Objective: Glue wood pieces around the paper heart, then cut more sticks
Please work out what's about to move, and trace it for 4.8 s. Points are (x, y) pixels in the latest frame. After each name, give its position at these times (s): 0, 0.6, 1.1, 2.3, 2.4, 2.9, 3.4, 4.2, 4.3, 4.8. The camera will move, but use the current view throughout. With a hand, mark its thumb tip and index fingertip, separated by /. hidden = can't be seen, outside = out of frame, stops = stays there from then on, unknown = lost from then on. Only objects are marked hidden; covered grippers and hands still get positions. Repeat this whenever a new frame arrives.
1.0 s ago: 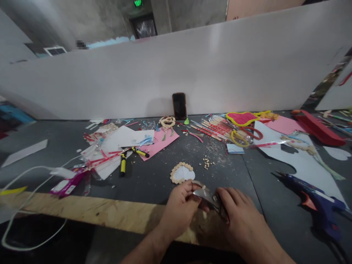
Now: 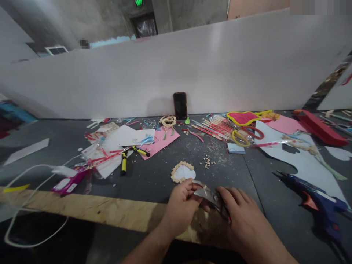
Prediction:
red-handled pruning shears: (217, 200) (220, 200) (219, 197) (219, 200) (219, 198) (229, 194) (238, 171) (238, 172) (238, 171) (221, 154)
short wooden stick: (195, 191) (199, 190) (204, 182) (204, 185) (203, 185) (199, 181) hidden hidden hidden hidden
left hand: (204, 195)/(205, 193) (210, 191)/(208, 195) (206, 187)/(209, 191) (210, 190)/(209, 193) (207, 189)/(209, 192) (201, 182)/(201, 187) (205, 143)/(204, 142) (208, 155)/(208, 156) (207, 159)/(208, 160) (202, 158)/(206, 157)
right hand: (230, 209)/(214, 190) (233, 209)/(217, 191) (234, 208)/(216, 191) (232, 209)/(217, 192) (232, 208)/(216, 191) (228, 197)/(221, 189) (235, 171)/(231, 174) (236, 171)/(232, 178) (235, 170)/(231, 175) (215, 154)/(213, 158)

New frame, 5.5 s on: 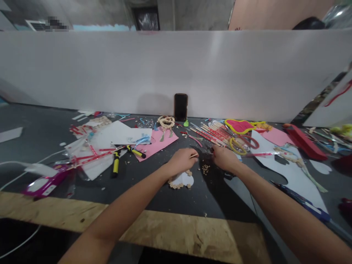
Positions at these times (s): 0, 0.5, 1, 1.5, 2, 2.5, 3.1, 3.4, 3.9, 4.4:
red-handled pruning shears: (211, 150) (239, 126) (223, 160) (226, 167) (219, 168) (215, 170) stops
short wooden stick: hidden (198, 148) (204, 152) (205, 152) (205, 153) (205, 156) stops
left hand: (197, 158)/(199, 158) (197, 151)/(201, 151) (207, 152)/(206, 155) (211, 152)/(208, 156) (208, 157)/(208, 159) (208, 160)/(209, 161) (211, 159)/(208, 163) stops
right hand: (212, 153)/(214, 148) (233, 130)/(235, 130) (222, 164)/(221, 154) (223, 168)/(226, 170) (217, 171)/(220, 167) (217, 175)/(212, 159) (217, 177)/(211, 162) (217, 176)/(213, 164) (217, 177)/(212, 164) (215, 175)/(213, 167)

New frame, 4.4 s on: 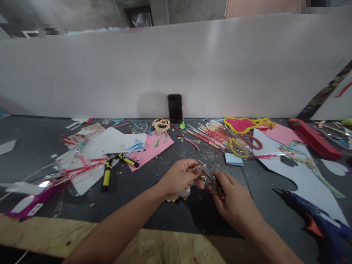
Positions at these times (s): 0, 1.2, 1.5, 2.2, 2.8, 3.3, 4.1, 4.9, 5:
left hand: (205, 168)/(205, 174) (201, 168)/(197, 172) (201, 166)/(201, 167) (201, 167)/(201, 168) (202, 169)/(196, 172) (198, 167)/(200, 168) stops
right hand: (212, 186)/(209, 176) (213, 192)/(208, 172) (216, 186)/(211, 171) (218, 189)/(210, 174) (217, 193)/(208, 172) (216, 187)/(210, 171) stops

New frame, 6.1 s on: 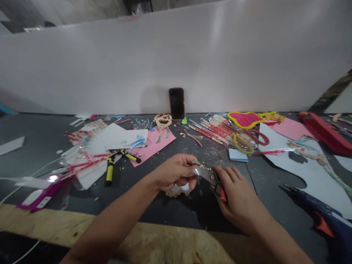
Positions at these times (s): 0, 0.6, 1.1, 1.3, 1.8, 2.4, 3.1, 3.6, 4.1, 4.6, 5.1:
red-handled pruning shears: (213, 179) (215, 177) (214, 180) (215, 181) (216, 181) (213, 179) (216, 179) (222, 176) (245, 159) (221, 169) (216, 171)
short wooden stick: (199, 166) (201, 160) (200, 161) (200, 162) (199, 162) (199, 161) (194, 157) (183, 150) (189, 152) (194, 156) (195, 157)
left hand: (204, 168)/(198, 172) (196, 168)/(204, 166) (200, 169)/(205, 170) (204, 166)/(204, 170) (203, 167)/(204, 171) (203, 166)/(204, 170) (204, 162)/(203, 159) (197, 153)/(197, 153) (201, 167)/(207, 167) (198, 159)/(202, 153) (198, 159)/(196, 160)
right hand: (219, 190)/(211, 169) (219, 186)/(213, 168) (219, 190)/(210, 173) (217, 191)/(209, 176) (215, 190)/(210, 176) (218, 191)/(211, 175) (217, 190)/(203, 185) (225, 180)/(211, 176) (240, 164)/(230, 160) (221, 177)/(218, 161) (216, 180)/(218, 186)

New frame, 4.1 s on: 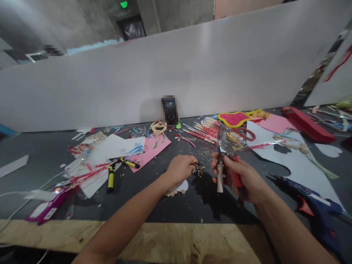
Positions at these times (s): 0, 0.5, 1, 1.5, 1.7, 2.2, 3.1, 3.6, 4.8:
red-handled pruning shears: (227, 153) (212, 164) (211, 168) (209, 170) (207, 168) (207, 169) (212, 169) (215, 171) (213, 162)
short wooden stick: (180, 152) (185, 154) (185, 155) (184, 157) (184, 156) (184, 158) (183, 156) (186, 163) (169, 152)
left hand: (194, 166)/(200, 165) (187, 156)/(192, 152) (187, 156)/(187, 158) (187, 157)/(186, 158) (187, 157)/(187, 159) (188, 156)/(187, 159) (184, 156)/(185, 158) (186, 164)/(188, 164) (173, 155)/(175, 156)
right hand: (223, 157)/(216, 155) (210, 171)/(207, 158) (206, 174)/(209, 180) (203, 176)/(206, 181) (204, 176)/(206, 182) (202, 176)/(204, 179) (206, 171)/(208, 176) (208, 171)/(210, 174) (206, 169)/(208, 173)

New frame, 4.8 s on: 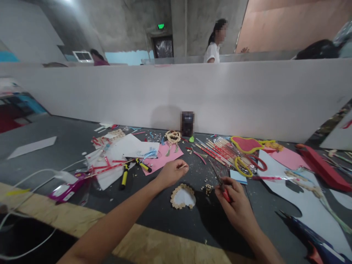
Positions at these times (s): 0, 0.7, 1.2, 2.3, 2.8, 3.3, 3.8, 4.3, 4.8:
red-handled pruning shears: (221, 184) (223, 173) (223, 178) stops
short wooden stick: (183, 166) (177, 167) (174, 168) (176, 169) (175, 169) (175, 170) (176, 169) (176, 168) (183, 165)
left hand: (187, 169)/(188, 170) (180, 170)/(182, 169) (180, 169)/(181, 169) (180, 171)/(182, 171) (180, 171)/(182, 171) (180, 171)/(182, 171) (180, 171)/(182, 171) (180, 171)/(182, 171) (183, 169)/(188, 163)
right hand: (217, 191)/(218, 195) (219, 175)/(222, 178) (202, 144)/(205, 142) (192, 131)/(194, 130) unknown

